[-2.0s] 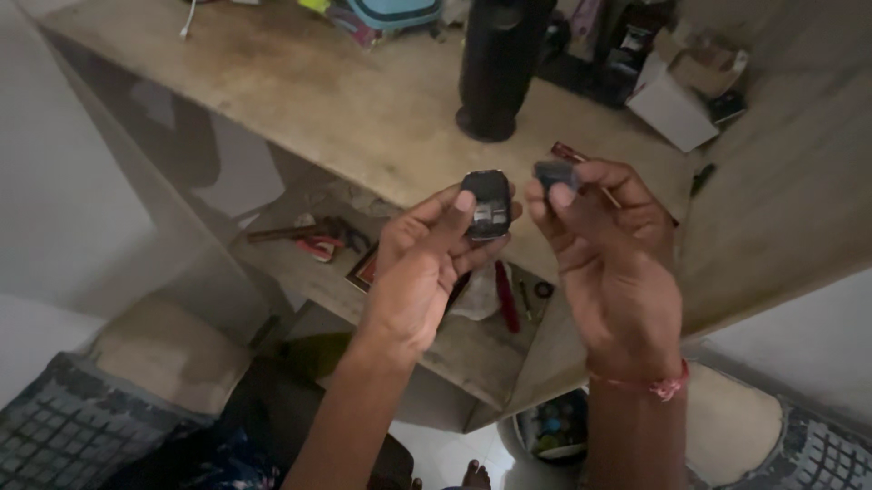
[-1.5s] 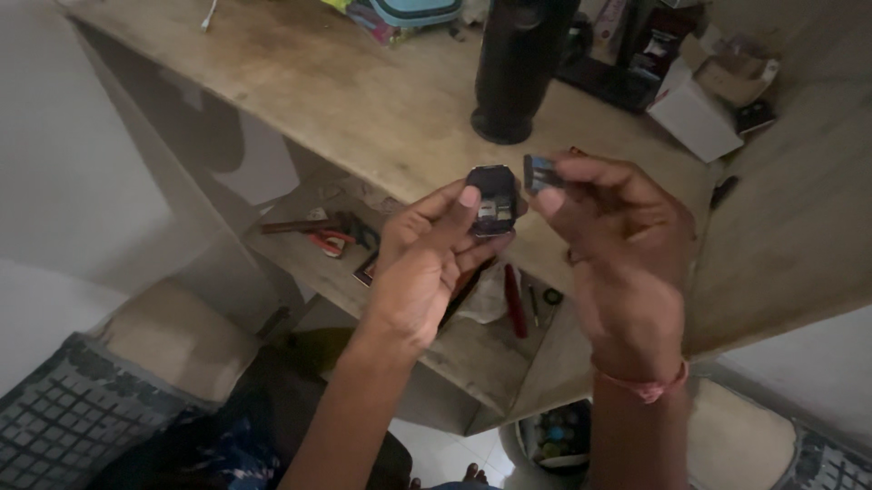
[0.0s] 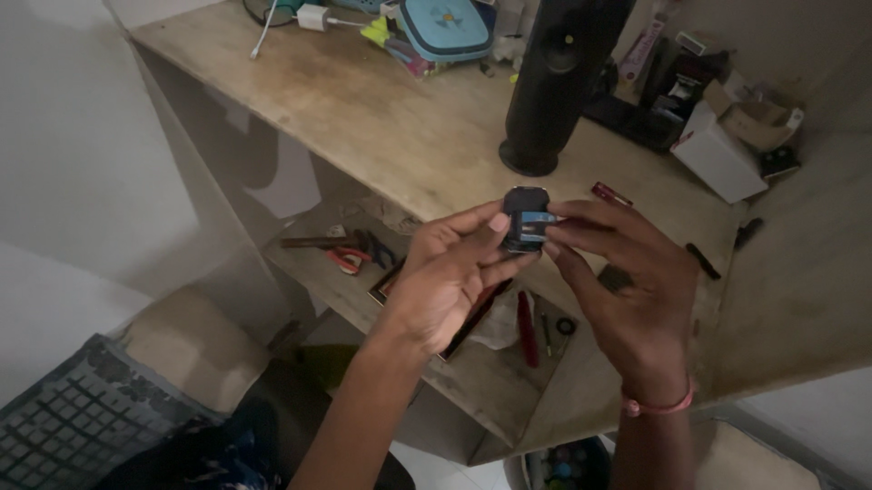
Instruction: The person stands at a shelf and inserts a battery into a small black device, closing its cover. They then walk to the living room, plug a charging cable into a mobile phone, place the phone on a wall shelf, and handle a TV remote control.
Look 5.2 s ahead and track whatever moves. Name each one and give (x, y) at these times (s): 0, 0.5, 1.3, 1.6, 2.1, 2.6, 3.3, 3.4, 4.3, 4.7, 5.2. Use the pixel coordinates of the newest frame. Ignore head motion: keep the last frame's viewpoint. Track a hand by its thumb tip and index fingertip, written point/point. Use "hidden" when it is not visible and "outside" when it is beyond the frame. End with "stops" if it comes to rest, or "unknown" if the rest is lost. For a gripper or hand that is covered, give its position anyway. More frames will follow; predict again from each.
small black and silver smartwatch body: (525, 218) (530, 220) (529, 226) (530, 226) (537, 231) (547, 237) (548, 237) (546, 237) (554, 250) (557, 254) (560, 255)
flat battery with blue label: (535, 227) (535, 229) (534, 236) (534, 235) (540, 242) (552, 247) (555, 247) (552, 247) (553, 260) (556, 263) (559, 265)
left hand: (497, 218)/(527, 205) (502, 219)/(533, 207) (504, 225)/(535, 214) (507, 226)/(536, 214) (511, 233)/(540, 220) (521, 243)/(547, 222) (533, 248)/(558, 231) (542, 256)/(556, 228) (528, 252)/(557, 236) stops
right hand: (549, 249)/(555, 223) (547, 252)/(553, 228) (551, 258)/(549, 237) (553, 255)/(547, 238) (555, 259)/(558, 240) (555, 267)/(558, 249) (554, 278)/(556, 252) (564, 281)/(556, 250) (576, 266)/(595, 230) (583, 266)/(567, 236) (585, 268)/(569, 240)

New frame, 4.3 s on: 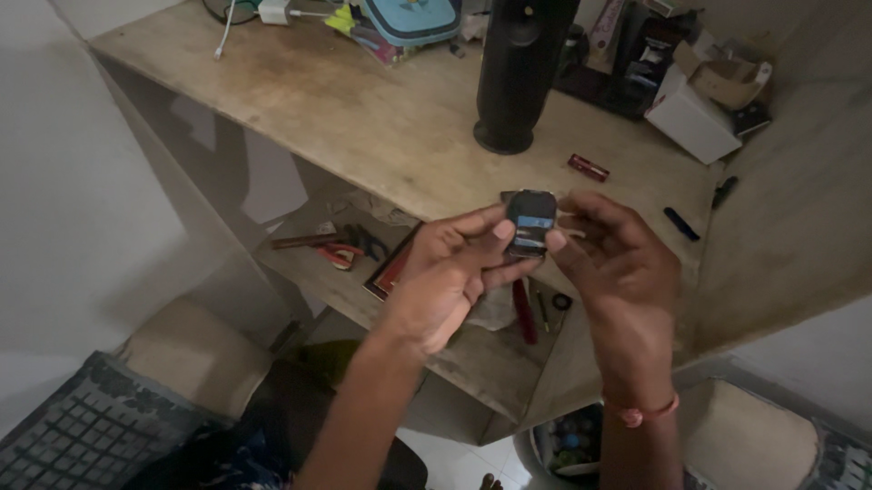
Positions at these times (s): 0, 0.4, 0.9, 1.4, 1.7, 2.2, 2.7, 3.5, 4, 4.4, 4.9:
small black and silver smartwatch body: (531, 222) (535, 226) (538, 226) (540, 227) (542, 228) (544, 227) (548, 225) (548, 226) (548, 228) (548, 225) (535, 210)
left hand: (505, 227)/(534, 208) (505, 227)/(533, 207) (508, 229)/(536, 210) (508, 230)/(538, 212) (512, 230)/(540, 213) (513, 226)/(544, 210) (517, 225)/(549, 209) (516, 223)/(550, 210) (518, 224)/(551, 211) (519, 225)/(550, 209) (508, 206)/(532, 197)
right hand: (554, 236)/(571, 198) (562, 235)/(545, 207) (563, 237)/(546, 211) (566, 238)/(554, 212) (568, 241)/(557, 215) (573, 237)/(558, 214) (574, 235)/(561, 211) (571, 234)/(564, 209) (575, 234)/(568, 209) (572, 232)/(571, 208) (564, 234)/(574, 211)

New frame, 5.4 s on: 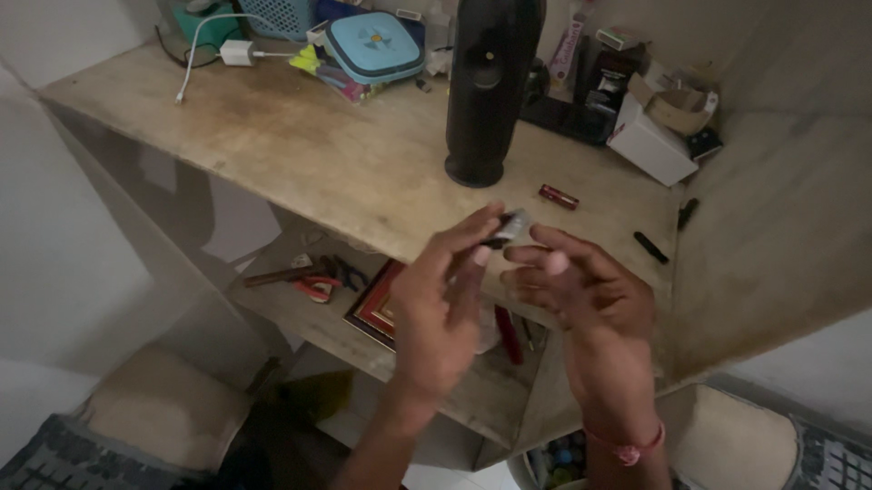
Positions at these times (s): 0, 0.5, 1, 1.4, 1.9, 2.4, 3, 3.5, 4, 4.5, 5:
small black and silver smartwatch body: (507, 229) (529, 245) (525, 251) (561, 233) (570, 210) (525, 227) (515, 233) stops
small flat black square battery: (484, 233) (484, 233) (484, 233) (484, 233) (484, 233) (483, 233) (492, 234) (480, 216) (473, 224) (488, 244) (550, 238)
left hand: (485, 254)/(491, 223) (527, 275)/(522, 243) (515, 258)/(507, 223) (470, 228)/(462, 196) (487, 248)/(463, 213) (484, 243)/(472, 214) (484, 233)/(480, 211) (481, 214)/(485, 194) (481, 217)/(485, 199) (489, 233)/(504, 217) (495, 232)/(502, 200)
right hand: (551, 257)/(536, 232) (563, 258)/(548, 230) (551, 262)/(551, 230) (570, 243)/(589, 220) (574, 227)/(590, 193) (526, 247)/(542, 210) (523, 251)/(536, 222) (562, 232)/(575, 210) (560, 230)/(574, 218) (512, 245)/(521, 216) (559, 235)/(571, 213)

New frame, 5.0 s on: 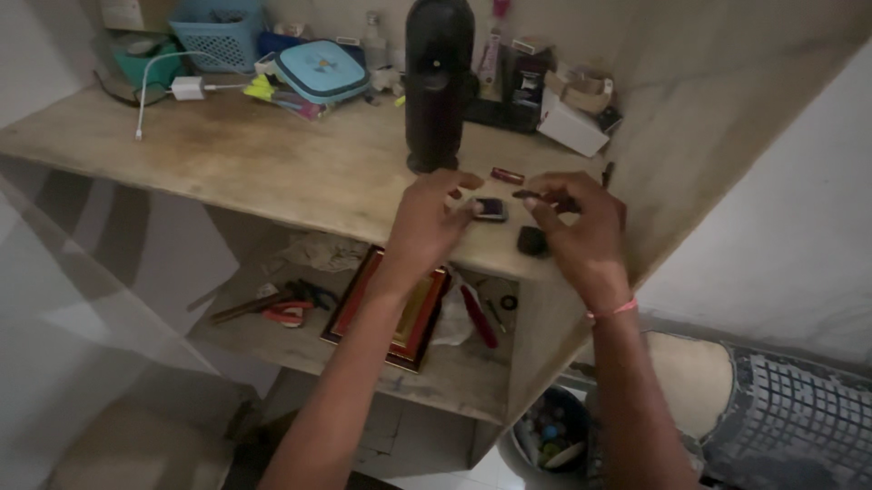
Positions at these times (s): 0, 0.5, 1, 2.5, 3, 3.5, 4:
left hand: (478, 208)/(479, 181) (488, 228)/(493, 206) (482, 226)/(485, 183) (471, 218)/(492, 198) (464, 203)/(474, 185) (487, 227)/(478, 185) (487, 224)/(500, 203)
right hand: (530, 201)/(536, 182) (537, 217)/(540, 203) (550, 217)/(540, 199) (545, 211)/(546, 202) (562, 200)/(562, 195) (523, 246)/(545, 220) (533, 238)/(531, 221)

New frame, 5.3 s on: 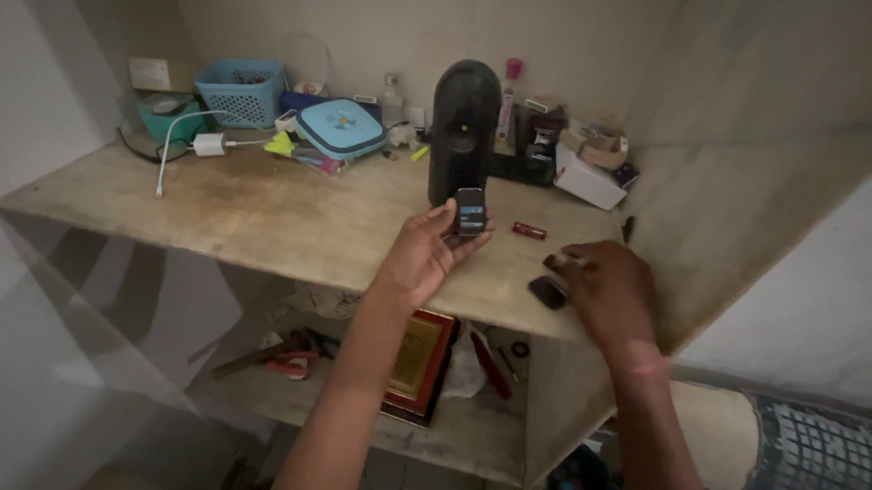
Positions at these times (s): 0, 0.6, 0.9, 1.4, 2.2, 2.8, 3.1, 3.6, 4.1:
black plastic back cover: (548, 291) (547, 266) (526, 231) (518, 230) (533, 249) (550, 235) (548, 225) (505, 230) (474, 212)
right hand: (558, 259)/(566, 255) (541, 278)/(544, 234) (530, 228)/(526, 215) (542, 225)/(522, 223) (520, 285)/(536, 224) (524, 261)/(554, 216) (533, 241)/(557, 205) (499, 232)/(501, 206) (491, 209)/(484, 182)

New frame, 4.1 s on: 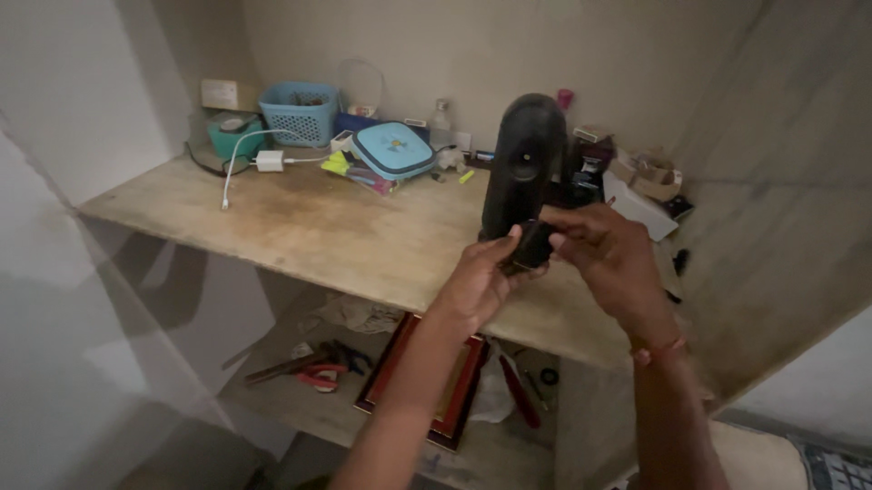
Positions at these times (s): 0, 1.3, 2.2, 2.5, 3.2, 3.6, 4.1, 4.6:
small black and silver smartwatch body: (527, 248) (538, 250) (564, 273) (566, 275) (566, 279) stops
black plastic back cover: (535, 242) (542, 246) (564, 277) (566, 279) (566, 283) stops
left hand: (513, 229)/(538, 240) (548, 268)/(557, 253) (556, 287)/(555, 268) (557, 288)/(558, 269) (556, 291)/(556, 275) (556, 296)/(555, 281) (554, 295)/(560, 274) (552, 294)/(558, 274)
right hand: (554, 240)/(548, 213) (550, 250)/(557, 215) (577, 289)/(577, 269) (576, 288)/(577, 263) (575, 290)/(576, 269) (573, 295)/(580, 277) (578, 291)/(579, 271) (576, 295)/(577, 269)

